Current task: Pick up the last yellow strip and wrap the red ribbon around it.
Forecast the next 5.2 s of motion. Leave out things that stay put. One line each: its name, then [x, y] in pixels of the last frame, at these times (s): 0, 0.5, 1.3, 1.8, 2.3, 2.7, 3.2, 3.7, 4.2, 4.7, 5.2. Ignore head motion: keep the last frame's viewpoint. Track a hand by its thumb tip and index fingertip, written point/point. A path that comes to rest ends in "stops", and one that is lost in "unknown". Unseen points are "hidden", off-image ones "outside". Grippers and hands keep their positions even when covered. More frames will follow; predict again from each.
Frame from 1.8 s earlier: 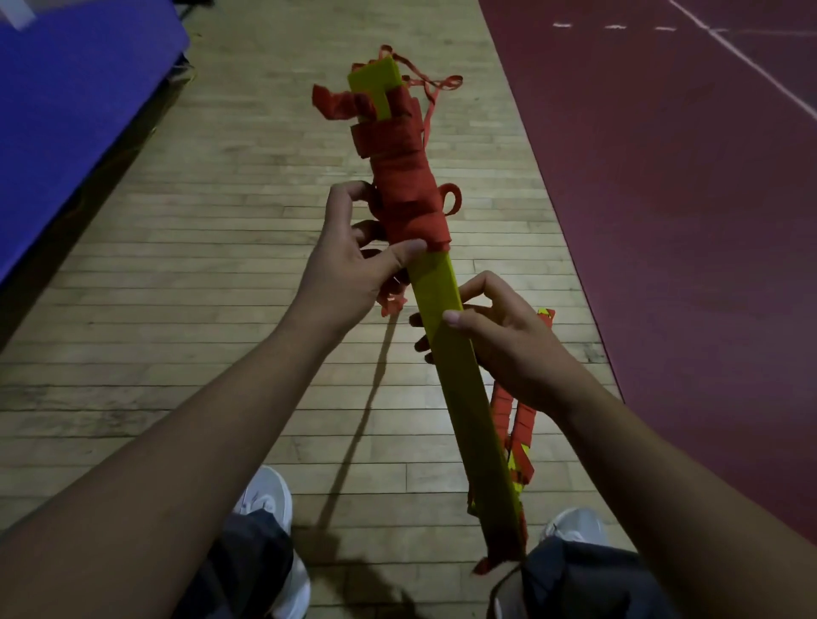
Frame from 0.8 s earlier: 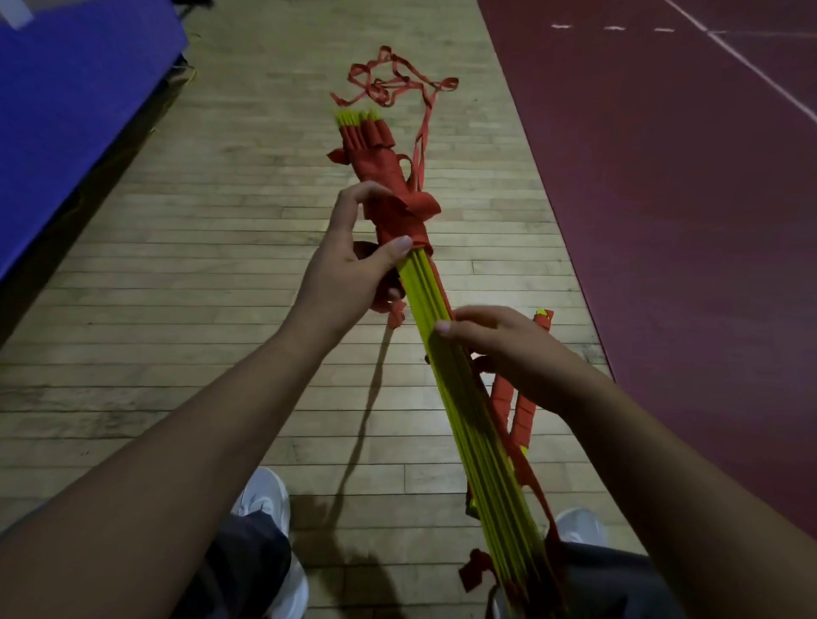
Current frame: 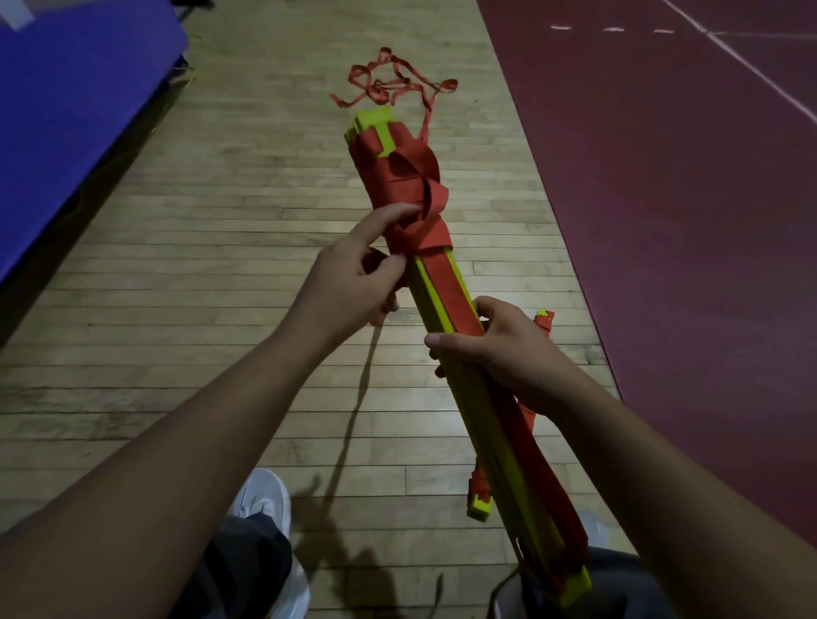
bundle of yellow strips: [453, 325] [454, 330] [453, 315] [451, 294] [462, 275] [452, 302] [449, 302] [450, 280] [449, 295] [447, 304] [460, 272]
long red ribbon: [416, 223] [418, 220] [418, 238] [420, 212] [439, 200] [417, 232] [399, 206] [424, 205] [415, 221] [413, 212] [440, 204]
left hand: [399, 250]/[418, 207] [405, 222]/[411, 210] [451, 275]/[425, 288] [428, 237]/[423, 261] [421, 258]/[420, 268] [453, 270]/[432, 283] [414, 241]/[425, 263] [422, 246]/[414, 278] [426, 251]/[422, 280] [416, 238]/[423, 272] [420, 245]/[408, 286]
right hand: [427, 341]/[445, 326] [457, 289]/[430, 329] [436, 312]/[458, 311] [437, 325]/[432, 306] [450, 309]/[461, 290] [439, 331]/[464, 313] [464, 287]/[437, 324] [461, 298]/[450, 300] [432, 318]/[447, 308] [452, 304]/[447, 313] [462, 302]/[478, 296]

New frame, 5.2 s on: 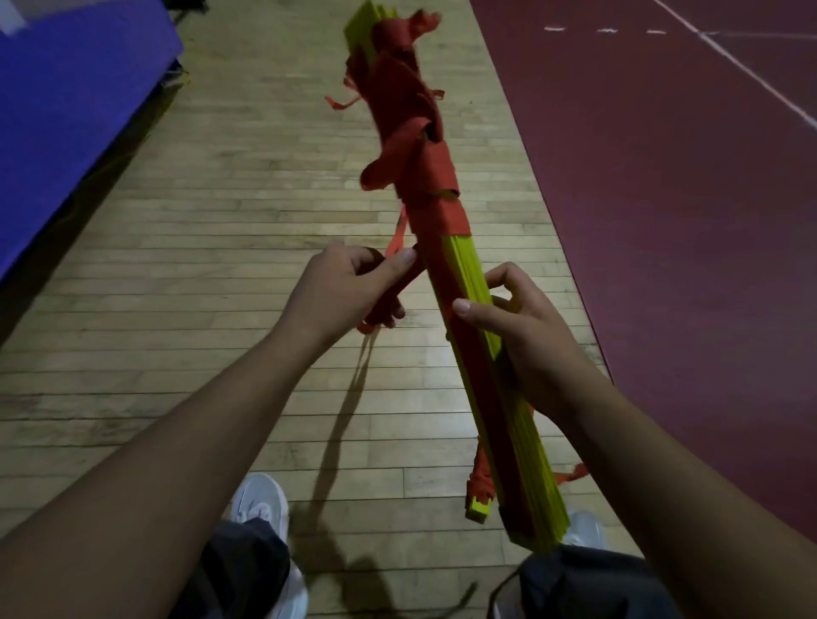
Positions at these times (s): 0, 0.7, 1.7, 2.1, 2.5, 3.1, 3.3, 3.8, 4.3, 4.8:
bundle of yellow strips: [453, 274] [445, 304] [461, 286] [441, 289] [431, 279] [448, 281] [442, 283] [438, 260] [442, 247] [435, 271]
long red ribbon: [433, 207] [416, 238] [438, 224] [411, 226] [411, 219] [425, 231] [415, 233] [416, 217] [431, 218] [410, 215]
left hand: [412, 248]/[402, 289] [432, 267]/[424, 292] [445, 270]/[435, 290] [429, 251]/[423, 278] [412, 241]/[423, 270] [452, 271]/[435, 293] [442, 264]/[430, 281] [419, 250]/[429, 267] [440, 264]/[427, 277] [406, 245]/[412, 272]
right hand: [455, 305]/[471, 298] [416, 345]/[447, 316] [457, 299]/[481, 298] [423, 322]/[463, 312] [456, 296]/[431, 340] [443, 299]/[468, 309] [435, 315]/[467, 312] [452, 311]/[433, 313] [429, 317]/[465, 300] [441, 303]/[466, 303]

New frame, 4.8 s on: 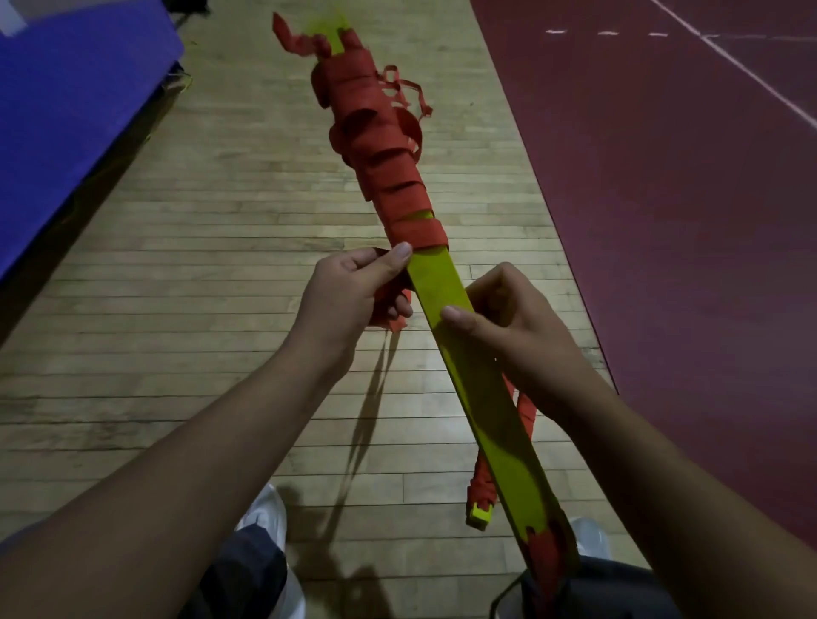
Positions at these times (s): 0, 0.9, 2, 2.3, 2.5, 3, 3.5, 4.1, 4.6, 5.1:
bundle of yellow strips: [434, 274] [438, 240] [446, 254] [442, 255] [437, 257] [431, 259] [463, 240] [418, 249] [422, 231] [446, 252]
long red ribbon: [408, 217] [426, 204] [430, 216] [430, 225] [428, 231] [420, 224] [457, 221] [412, 220] [417, 218] [438, 228]
left hand: [404, 248]/[411, 275] [441, 264]/[431, 270] [421, 247]/[414, 285] [450, 266]/[432, 277] [445, 263]/[426, 276] [411, 251]/[418, 265] [435, 272]/[437, 274] [418, 254]/[416, 264] [417, 257]/[419, 263] [461, 280]/[445, 277]
right hand: [441, 308]/[467, 307] [446, 308]/[453, 301] [467, 301]/[462, 305] [449, 308]/[471, 314] [431, 328]/[470, 327] [457, 315]/[427, 337] [464, 297]/[479, 303] [444, 303]/[458, 318] [467, 297]/[438, 315] [446, 299]/[476, 305]

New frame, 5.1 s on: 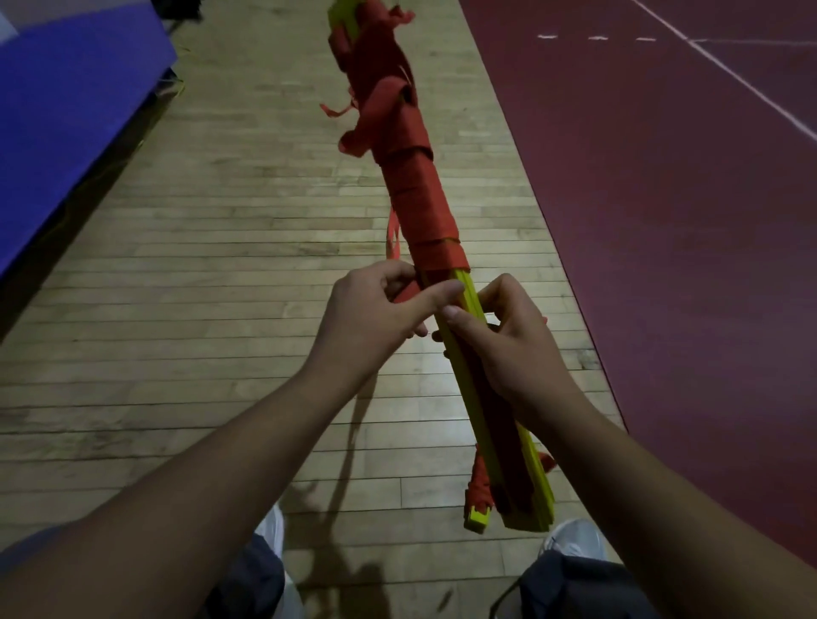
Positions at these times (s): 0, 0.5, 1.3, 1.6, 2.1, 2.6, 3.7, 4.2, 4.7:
bundle of yellow strips: [439, 258] [424, 255] [457, 227] [415, 236] [404, 229] [426, 216] [415, 225] [432, 225] [399, 221]
long red ribbon: [431, 234] [416, 232] [455, 218] [415, 236] [399, 216] [422, 207] [415, 225] [432, 225] [399, 221]
left hand: [455, 285]/[439, 282] [419, 260]/[419, 274] [423, 262]/[428, 276] [445, 279]/[429, 287] [397, 252]/[410, 261] [411, 246]/[416, 273] [413, 252]/[423, 282] [452, 276]/[439, 272] [406, 253]/[410, 259]
right hand: [440, 304]/[470, 310] [430, 312]/[456, 310] [458, 294]/[467, 298] [426, 325]/[464, 317] [449, 308]/[420, 332] [457, 297]/[457, 305] [446, 317]/[425, 317] [434, 307]/[473, 302] [414, 319]/[443, 305]

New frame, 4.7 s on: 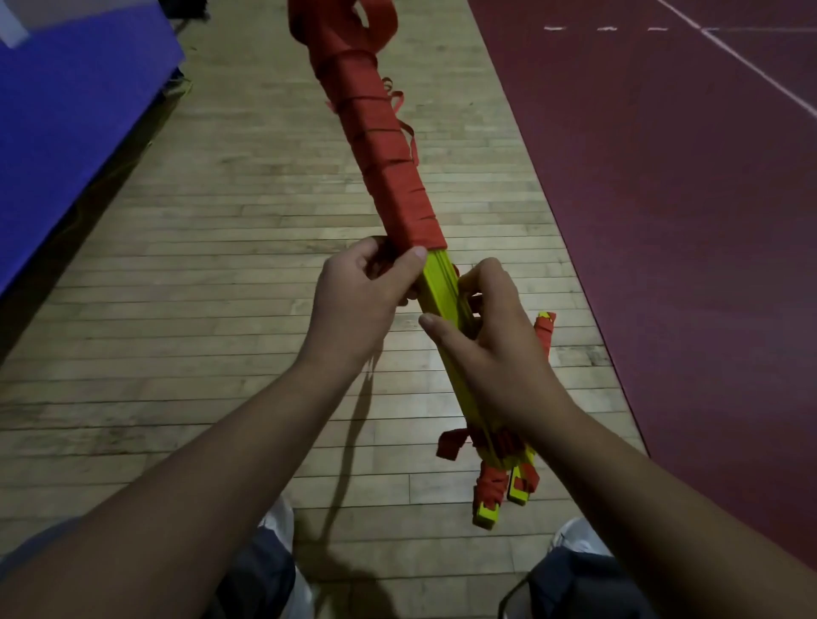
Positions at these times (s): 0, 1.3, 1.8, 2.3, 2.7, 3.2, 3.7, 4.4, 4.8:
bundle of yellow strips: [408, 217] [431, 208] [416, 218] [422, 212] [454, 212] [434, 228] [501, 298] [531, 268] [510, 274]
long red ribbon: [408, 217] [433, 214] [416, 218] [422, 212] [455, 214] [434, 228] [498, 308] [486, 329] [488, 330]
left hand: [415, 249]/[420, 254] [421, 250]/[419, 261] [441, 250]/[420, 252] [424, 244]/[426, 245] [447, 257]/[440, 255] [444, 261]/[435, 258] [485, 334]/[496, 327] [502, 376]/[467, 335] [496, 355]/[489, 341]
right hand: [423, 315]/[453, 300] [466, 290]/[462, 301] [425, 317]/[454, 311] [450, 315]/[435, 308] [446, 308]/[476, 290] [432, 310]/[455, 308] [525, 250]/[478, 260] [499, 271]/[526, 261] [534, 246]/[527, 259]

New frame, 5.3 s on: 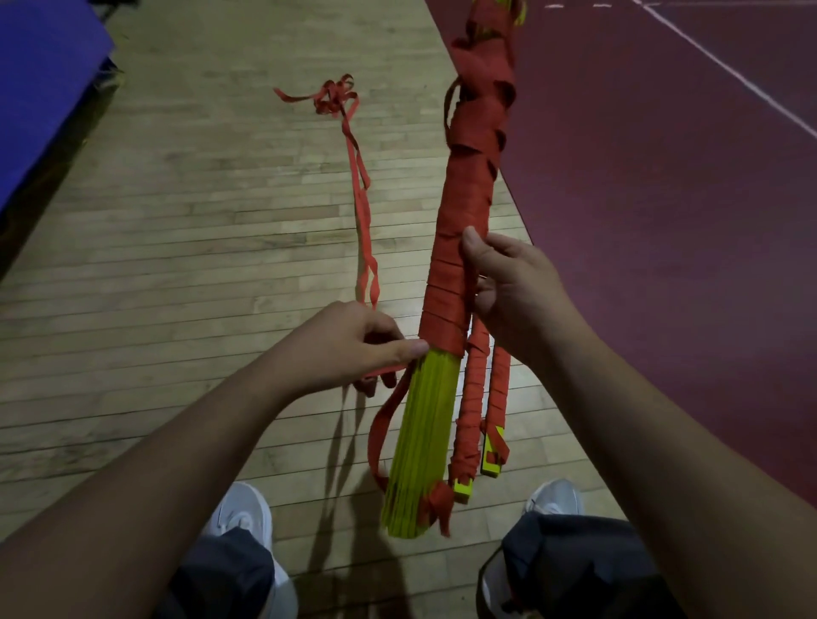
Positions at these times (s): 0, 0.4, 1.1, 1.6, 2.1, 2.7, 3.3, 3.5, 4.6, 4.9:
bundle of yellow strips: [453, 262] [462, 256] [456, 261] [451, 251] [458, 246] [461, 237] [463, 235] [470, 222] [459, 233] [457, 246]
long red ribbon: [444, 322] [433, 332] [443, 321] [426, 317] [449, 322] [435, 322] [453, 321] [445, 316] [445, 316] [453, 329]
left hand: [428, 343]/[411, 362] [430, 356]/[415, 347] [418, 344]/[399, 365] [427, 343]/[424, 337] [427, 354]/[422, 360] [446, 364]/[430, 337] [436, 361]/[435, 354] [430, 351]/[421, 343] [444, 343]/[448, 325] [444, 348]/[434, 363]
right hand: [460, 236]/[445, 244] [436, 246]/[455, 255] [464, 231]/[455, 229] [466, 227]/[477, 223] [475, 214]/[439, 251] [448, 229]/[461, 243] [479, 215]/[437, 229] [469, 223]/[457, 223] [486, 205]/[450, 216] [479, 211]/[428, 238]

